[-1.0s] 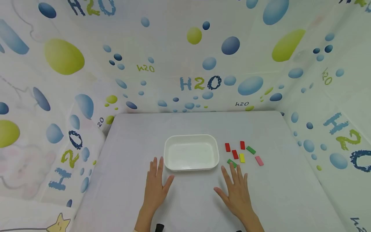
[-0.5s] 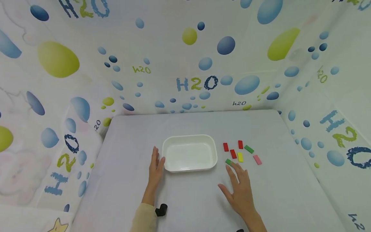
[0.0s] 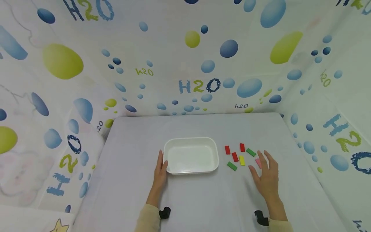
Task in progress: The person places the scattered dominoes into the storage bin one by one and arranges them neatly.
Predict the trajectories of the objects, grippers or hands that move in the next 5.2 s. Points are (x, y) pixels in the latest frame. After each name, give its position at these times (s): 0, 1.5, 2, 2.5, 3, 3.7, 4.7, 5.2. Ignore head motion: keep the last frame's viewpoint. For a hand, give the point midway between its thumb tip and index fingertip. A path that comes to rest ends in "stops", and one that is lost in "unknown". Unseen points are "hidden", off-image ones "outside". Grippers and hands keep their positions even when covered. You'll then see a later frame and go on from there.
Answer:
pink domino: (259, 163) (259, 163) (259, 166) (258, 166) (257, 167) (260, 163) (237, 141) (219, 135)
right hand: (249, 157) (255, 166) (253, 166) (252, 166) (252, 166) (256, 161) (232, 141) (214, 137)

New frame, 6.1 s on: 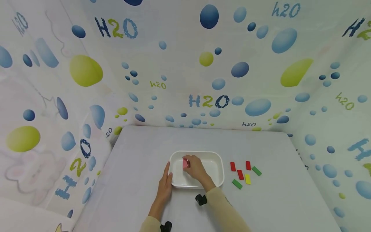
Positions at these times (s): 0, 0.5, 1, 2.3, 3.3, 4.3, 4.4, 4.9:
pink domino: (185, 164) (177, 168) stops
right hand: (179, 163) (173, 167) (171, 168) (172, 169) (179, 163) (219, 162) (225, 162) (243, 169)

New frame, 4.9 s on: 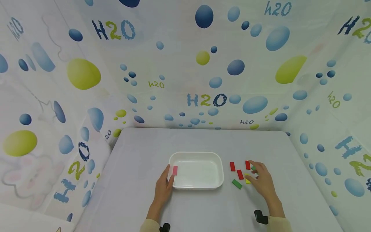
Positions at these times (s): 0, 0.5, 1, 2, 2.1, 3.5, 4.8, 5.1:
yellow domino: (248, 182) (248, 182) (248, 182) (248, 182) (248, 182) (249, 173) (249, 157) (244, 153)
right hand: (243, 168) (246, 173) (245, 176) (243, 174) (243, 174) (244, 173) (245, 158) (238, 153)

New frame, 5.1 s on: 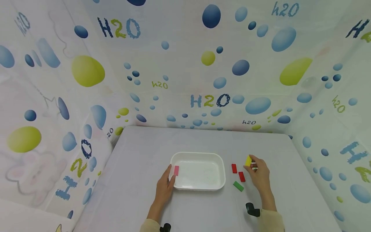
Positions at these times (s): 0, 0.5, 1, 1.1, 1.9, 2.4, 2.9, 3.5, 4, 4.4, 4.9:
yellow domino: (248, 161) (233, 156) (215, 155) (213, 156) (188, 163) (183, 166) (181, 168) stops
right hand: (242, 161) (227, 156) (209, 155) (207, 155) (183, 163) (177, 166) (175, 167) (175, 170) stops

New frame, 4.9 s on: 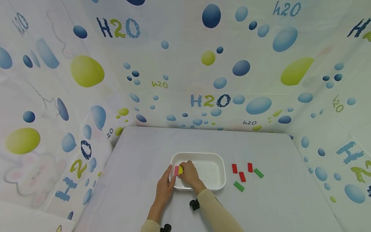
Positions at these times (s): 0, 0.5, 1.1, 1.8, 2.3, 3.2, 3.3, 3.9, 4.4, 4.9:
right hand: (175, 171) (175, 171) (176, 170) (180, 166) (184, 163) (212, 159) (216, 159) (239, 164) (242, 168) (243, 170)

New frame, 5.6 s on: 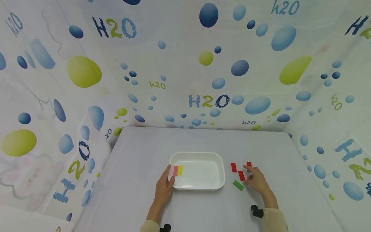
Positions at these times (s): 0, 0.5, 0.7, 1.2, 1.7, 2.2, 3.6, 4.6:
red domino: (242, 175) (242, 175) (242, 175) (242, 175) (242, 175) (243, 174) (250, 164) (234, 158)
right hand: (239, 174) (237, 175) (237, 176) (237, 176) (237, 176) (239, 175) (245, 164) (230, 157)

